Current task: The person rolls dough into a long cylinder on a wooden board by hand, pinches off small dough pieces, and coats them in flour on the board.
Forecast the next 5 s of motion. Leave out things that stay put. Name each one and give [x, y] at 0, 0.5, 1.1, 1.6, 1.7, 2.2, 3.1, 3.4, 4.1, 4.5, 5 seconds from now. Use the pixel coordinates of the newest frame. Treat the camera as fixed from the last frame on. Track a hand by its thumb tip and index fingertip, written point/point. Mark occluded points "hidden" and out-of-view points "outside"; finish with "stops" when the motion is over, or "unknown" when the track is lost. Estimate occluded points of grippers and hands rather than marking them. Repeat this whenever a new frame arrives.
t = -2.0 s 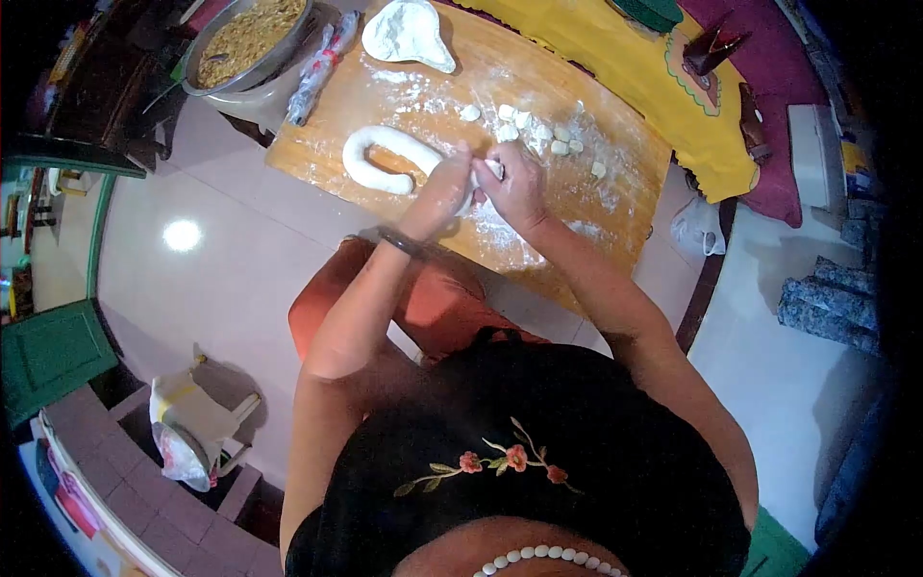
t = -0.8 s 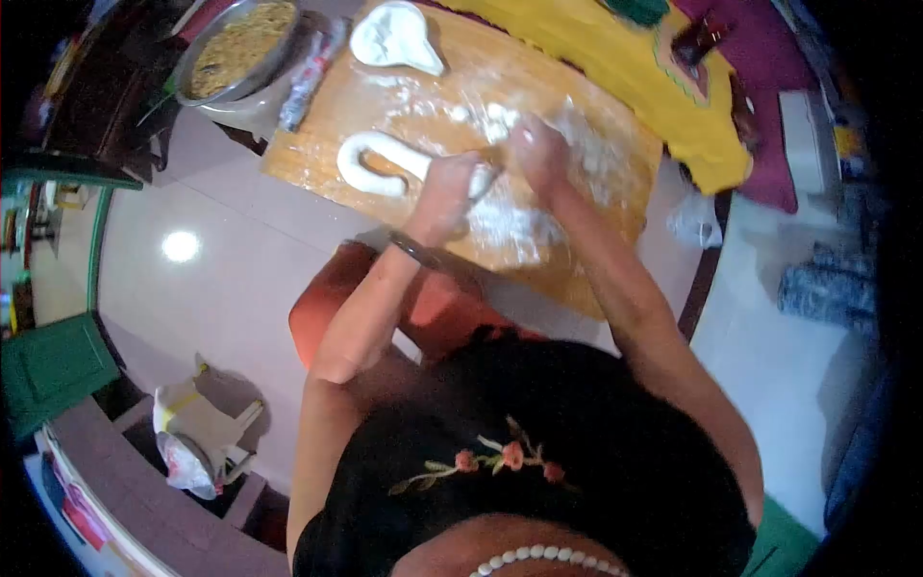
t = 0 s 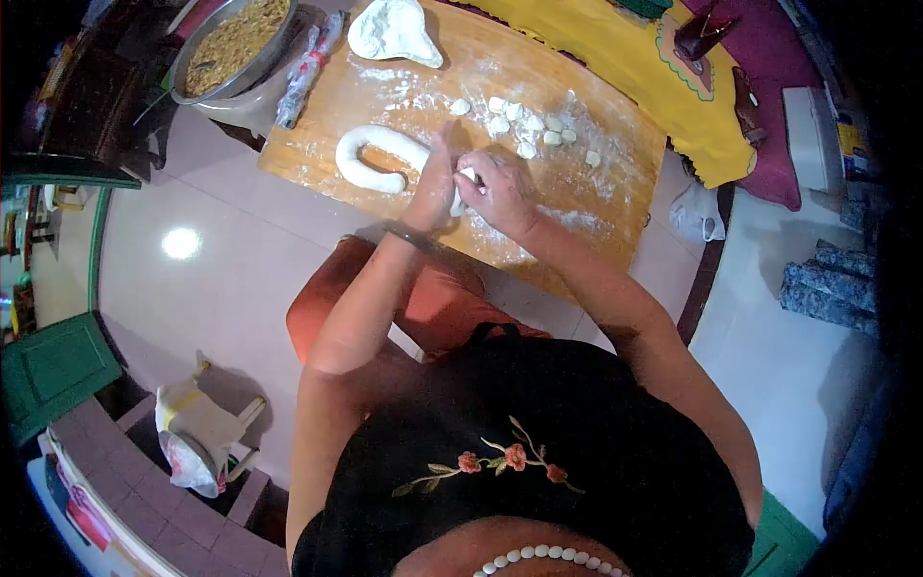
long white dough rope: [398, 143] [396, 143] [388, 140] [383, 140] [382, 139] [371, 133] [379, 139] stops
small dough piece: hidden hidden hidden [468, 167] [466, 165] [456, 110] [436, 120] stops
left hand: [438, 129]/[457, 124] [464, 143]/[477, 168] [469, 149]/[488, 162] [455, 149]/[478, 157] [455, 153]/[472, 159] [414, 123]/[451, 142] [452, 150]/[470, 168] [438, 137]/[449, 156] [425, 126]/[463, 150] [438, 139]/[462, 162] [450, 155]/[466, 155]
right hand: [457, 180]/[466, 168] [485, 148]/[479, 151] [462, 160]/[468, 153] [451, 164]/[458, 156] [449, 163]/[455, 156] [448, 106]/[452, 89] [449, 153]/[456, 151] [487, 91]/[493, 88] [436, 171]/[447, 152] [438, 163]/[452, 144] [434, 163]/[445, 152]

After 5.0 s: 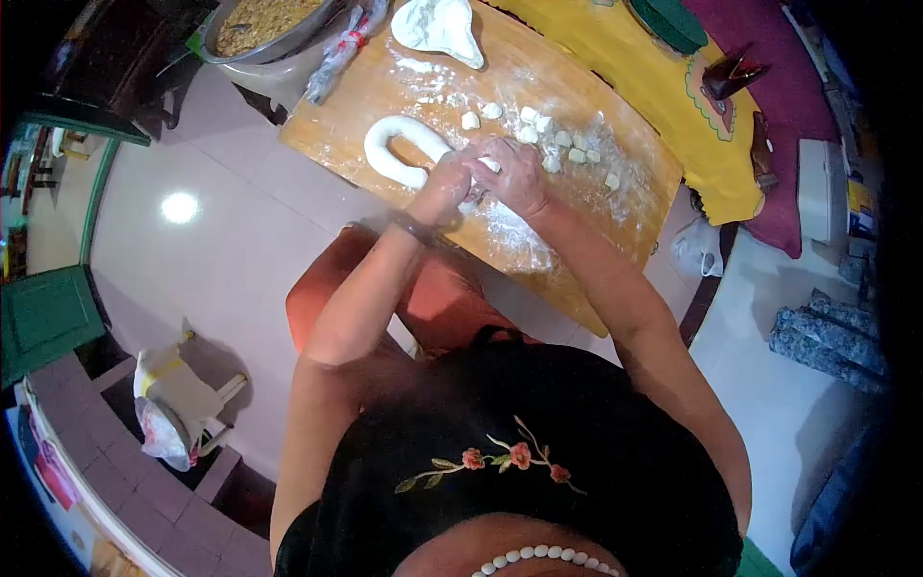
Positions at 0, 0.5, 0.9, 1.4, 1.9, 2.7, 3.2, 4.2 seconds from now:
left hand: [481, 157]/[496, 159] [492, 142]/[481, 141] [480, 129]/[495, 127] [465, 124]/[502, 153] [483, 151]/[494, 177] [449, 117]/[485, 124] [470, 144]/[486, 170] [444, 111]/[490, 130]
right hand: [466, 163]/[479, 153] [551, 127]/[556, 119] [559, 161]/[568, 142] [474, 165]/[487, 152] [483, 152]/[493, 156] [461, 182]/[469, 154] [471, 148]/[478, 145] [460, 172]/[465, 152]

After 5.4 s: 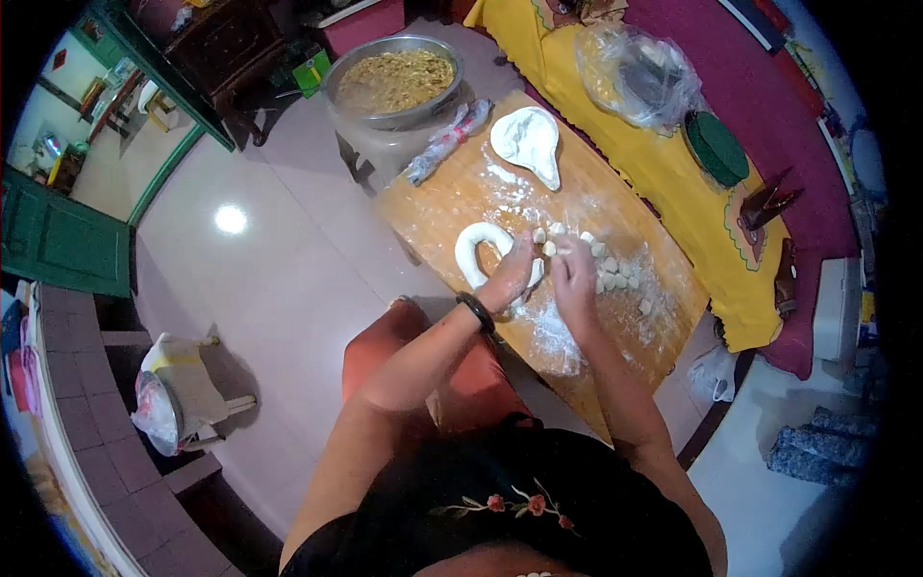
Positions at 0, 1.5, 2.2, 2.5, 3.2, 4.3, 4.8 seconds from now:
long white dough rope: [496, 235] [495, 237] [501, 242] [509, 246] [521, 258] [508, 263] [513, 264]
left hand: [529, 230]/[548, 247] [539, 246]/[544, 269] [543, 248]/[550, 281] [544, 255]/[552, 273] [558, 262]/[563, 277] [561, 278]/[570, 289] [565, 272]/[572, 288]
right hand: [553, 260]/[563, 238] [575, 251]/[585, 230] [543, 264]/[549, 259] [544, 257]/[547, 259] [612, 273]/[617, 262] [552, 283]/[562, 275] [565, 273]/[570, 277]

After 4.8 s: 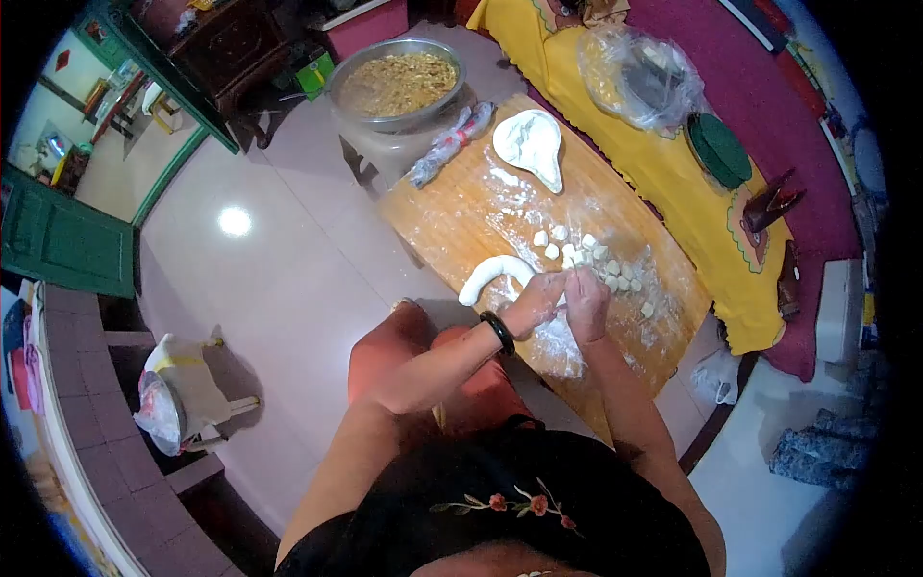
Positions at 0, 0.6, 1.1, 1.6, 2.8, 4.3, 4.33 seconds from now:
long white dough rope: [515, 267] [521, 273] [525, 272] [525, 273] [501, 279] stops
left hand: [567, 275]/[574, 291] [561, 251]/[570, 256] [563, 265]/[567, 297] [573, 301]/[573, 298] [577, 292]/[586, 280] [579, 286]/[577, 249] [577, 287]/[575, 248]
right hand: [567, 276]/[572, 280] [569, 293]/[571, 270] [564, 284]/[571, 282] [577, 278]/[581, 286] [575, 279]/[574, 274] [571, 294]/[582, 275] [566, 295]/[575, 277]

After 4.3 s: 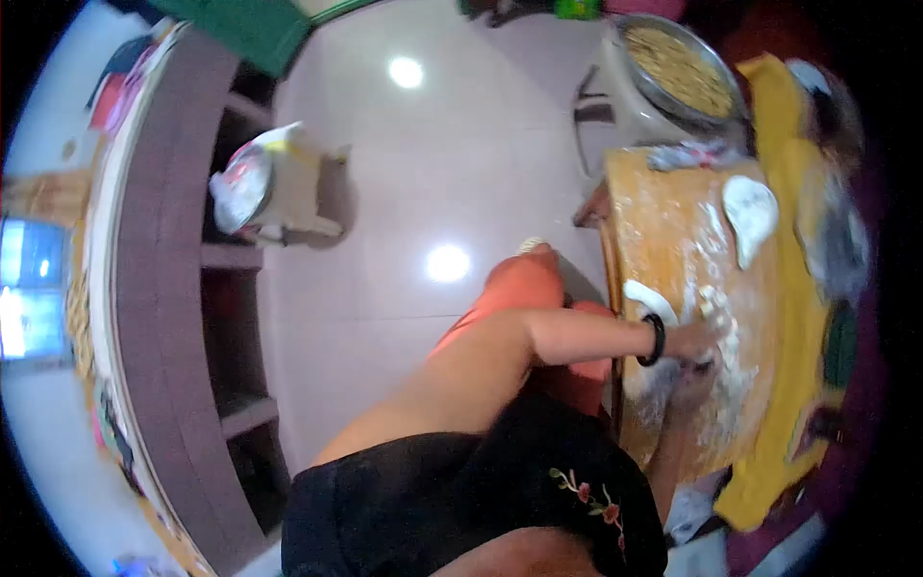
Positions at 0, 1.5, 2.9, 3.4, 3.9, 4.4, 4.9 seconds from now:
long white dough rope: [659, 303] [688, 323] [686, 345] [683, 345] [680, 336] [680, 330] [676, 327]
small dough piece: hidden hidden hidden [717, 403] [720, 392] [750, 313] [754, 297]
left hand: [705, 356]/[727, 325] [727, 366]/[714, 361] [730, 382]/[714, 387] [723, 377]/[707, 395] [708, 368]/[698, 383] [730, 308]/[721, 334] [721, 286]/[719, 324]
right hand: [698, 355]/[712, 347] [735, 386]/[746, 385] [724, 394]/[732, 386] [711, 380]/[714, 376] [712, 370]/[715, 372] [742, 303]/[752, 298] [717, 319]/[721, 310]

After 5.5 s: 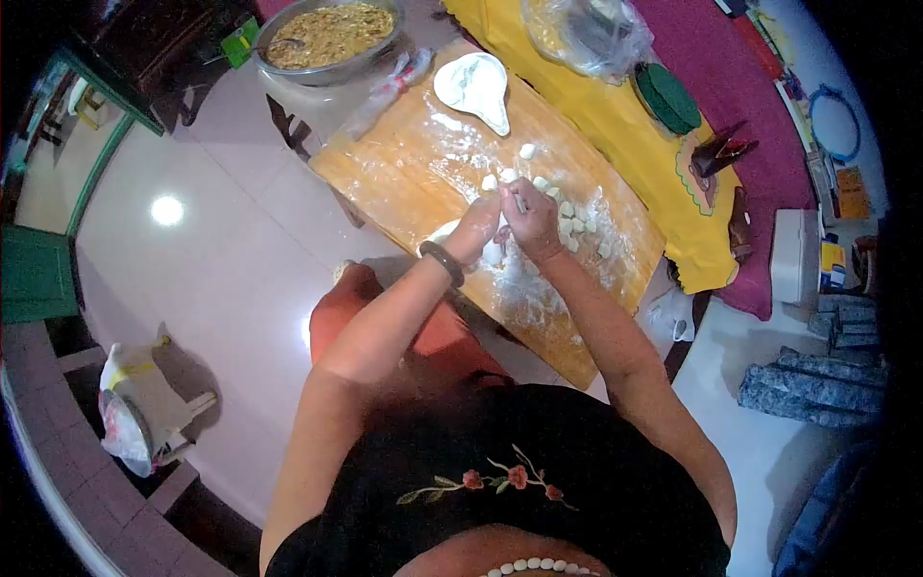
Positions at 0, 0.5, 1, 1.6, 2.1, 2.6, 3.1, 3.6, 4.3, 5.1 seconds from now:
small dough piece: [519, 203] [504, 160] [475, 142] stops
small dough piece: hidden hidden hidden hidden hidden [498, 211] [515, 204] [494, 157] [451, 156] [451, 156]
small dough piece: hidden hidden hidden hidden hidden hidden hidden hidden [509, 204] [510, 150]
left hand: [504, 193]/[520, 201] [469, 170]/[493, 191] [463, 166]/[518, 196] [502, 200]/[512, 216] [467, 167]/[497, 188] [469, 167]/[502, 175] [503, 187]/[520, 208] [463, 162]/[489, 180] [480, 183]/[512, 204] [476, 177]/[496, 199]
right hand: [506, 193]/[509, 193] [506, 150]/[509, 139] [482, 216]/[491, 202] [500, 192]/[506, 194] [516, 150]/[515, 150] [487, 219]/[495, 199] [500, 198]/[505, 195] [501, 154]/[507, 141] [493, 201]/[499, 196] [501, 157]/[509, 155]

